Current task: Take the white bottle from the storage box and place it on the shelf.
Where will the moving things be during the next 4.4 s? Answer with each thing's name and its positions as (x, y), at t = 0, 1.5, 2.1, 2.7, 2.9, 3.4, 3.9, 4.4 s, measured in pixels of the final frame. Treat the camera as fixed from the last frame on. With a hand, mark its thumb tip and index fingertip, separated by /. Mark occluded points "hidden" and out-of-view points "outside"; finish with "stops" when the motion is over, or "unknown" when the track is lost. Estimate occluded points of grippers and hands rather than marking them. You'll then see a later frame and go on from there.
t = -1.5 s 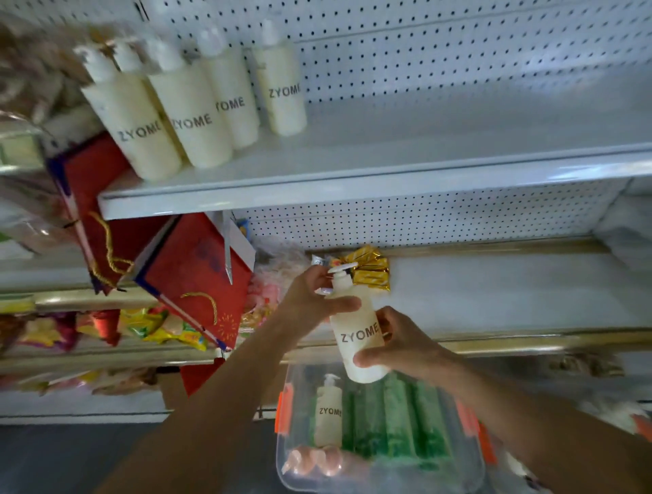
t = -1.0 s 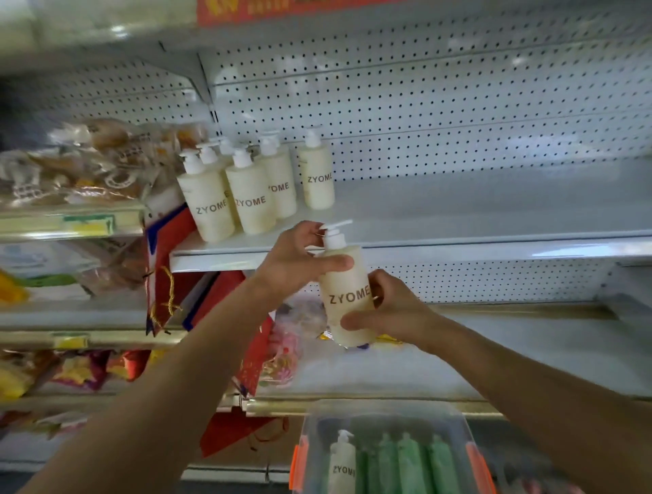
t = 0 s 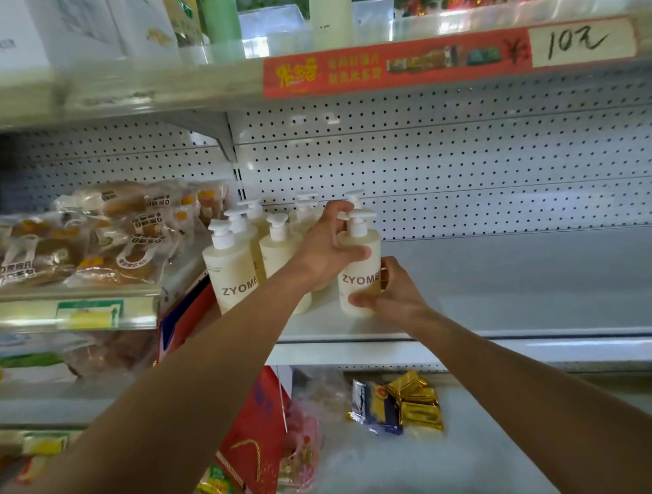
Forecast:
white ZYOME pump bottle: (360, 270) (359, 247) stops
left hand: (367, 253)/(353, 210) (360, 262)/(359, 240) (407, 482)/(400, 459) outside outside outside outside (431, 488)/(405, 453)
right hand: (349, 297)/(368, 267) (393, 290)/(390, 267) (462, 469)/(450, 451) outside outside outside outside outside

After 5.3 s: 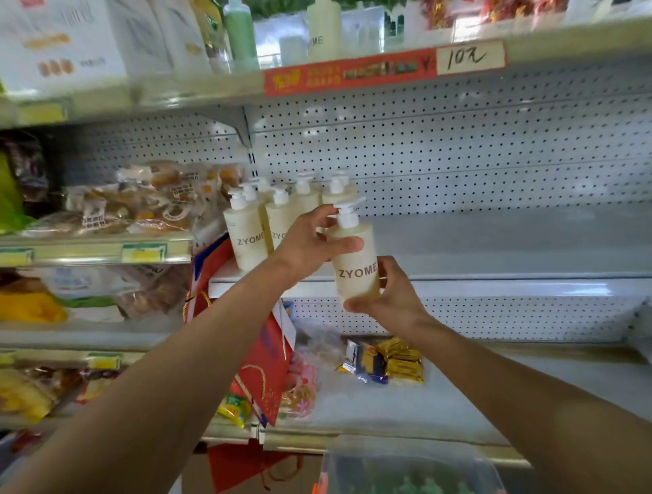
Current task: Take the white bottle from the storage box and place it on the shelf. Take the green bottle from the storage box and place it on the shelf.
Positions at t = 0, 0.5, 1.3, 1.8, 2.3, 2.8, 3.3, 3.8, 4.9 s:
white ZYOME pump bottle: (356, 261) (332, 237) (329, 234) (321, 229) stops
slim green bottle: outside outside outside outside outside outside outside outside (422, 415)
left hand: (362, 242)/(348, 213) (337, 220)/(331, 198) (331, 213)/(323, 197) (324, 222)/(310, 197) (345, 292)/(342, 273) (385, 419)/(379, 401) outside/(404, 487) outside (424, 392)/(409, 372)
right hand: (346, 305)/(366, 265) (320, 271)/(341, 240) (316, 262)/(336, 237) (342, 267)/(351, 241) (403, 300)/(396, 277) (440, 402)/(432, 383) outside outside (424, 464)/(429, 436)

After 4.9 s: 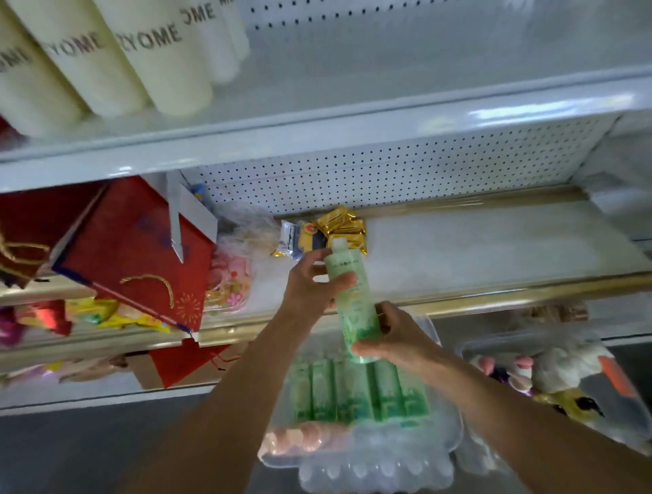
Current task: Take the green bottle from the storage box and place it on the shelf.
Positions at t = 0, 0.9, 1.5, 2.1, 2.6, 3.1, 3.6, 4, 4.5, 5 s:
slim green bottle: (354, 301) (261, 42) outside outside outside outside stops
left hand: (355, 278)/(338, 255) outside outside outside outside (258, 15)/outside (287, 183)/(288, 163) (315, 299)/(315, 285) (338, 369)/(336, 365) (337, 358)/(345, 377)
right hand: (354, 353)/(362, 321) (264, 148)/(281, 80) (264, 78)/(279, 34) (273, 50)/(287, 14) (282, 52)/(295, 4) (328, 39)/(316, 7) (367, 147)/(350, 122) (372, 285)/(359, 269) (374, 371)/(369, 360) (343, 403)/(370, 384)

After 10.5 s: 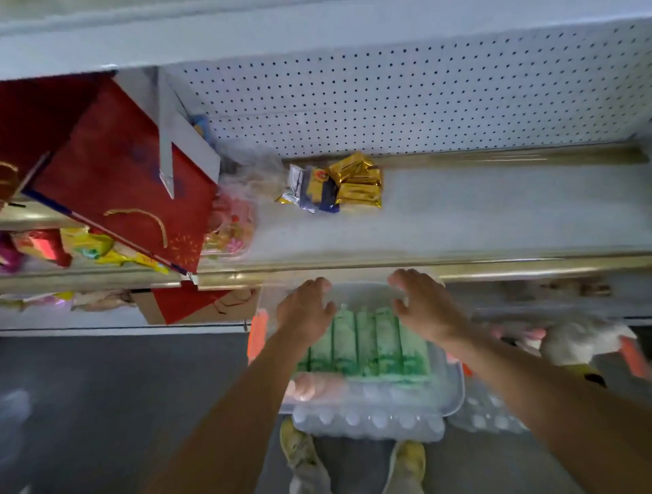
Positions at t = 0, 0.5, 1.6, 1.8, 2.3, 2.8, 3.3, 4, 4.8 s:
slim green bottle: (414, 349) (414, 349) (402, 342) (408, 349) (389, 298) (423, 209) outside outside outside
left hand: (332, 297)/(329, 282) (380, 328)/(376, 318) (400, 314)/(396, 303) (407, 329)/(401, 306) (393, 264)/(383, 253) (412, 223)/(398, 144) (442, 29)/outside unknown
right hand: (395, 296)/(390, 278) (404, 338)/(418, 324) (395, 345)/(408, 325) (393, 346)/(404, 323) (387, 346)/(391, 314) (409, 285)/(421, 235) (415, 169)/(446, 67) outside outside

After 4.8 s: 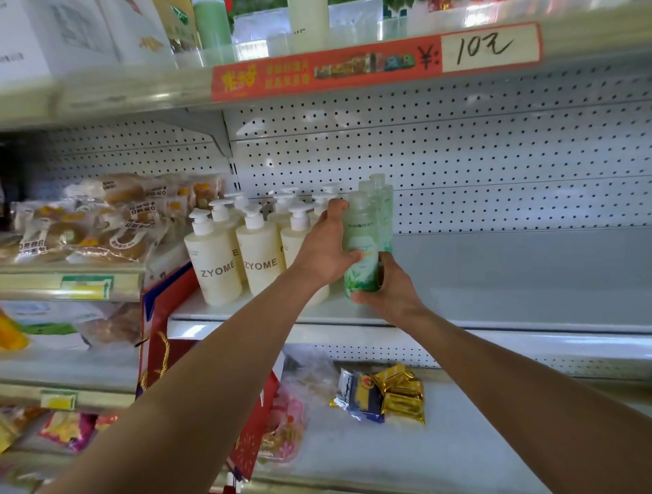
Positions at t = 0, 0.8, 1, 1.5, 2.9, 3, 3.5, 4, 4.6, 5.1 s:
slim green bottle: outside outside outside outside outside outside outside outside (485, 493) (523, 364)
left hand: (361, 254)/(347, 208) (354, 264)/(344, 232) (358, 299)/(351, 277) (403, 421)/(395, 395) outside outside outside outside outside/(454, 456) (490, 386)/(453, 317)
right hand: (351, 294)/(364, 262) (383, 294)/(386, 268) (411, 309)/(407, 287) (461, 419)/(450, 392) outside outside outside outside (466, 450)/(470, 426) (470, 310)/(474, 289)

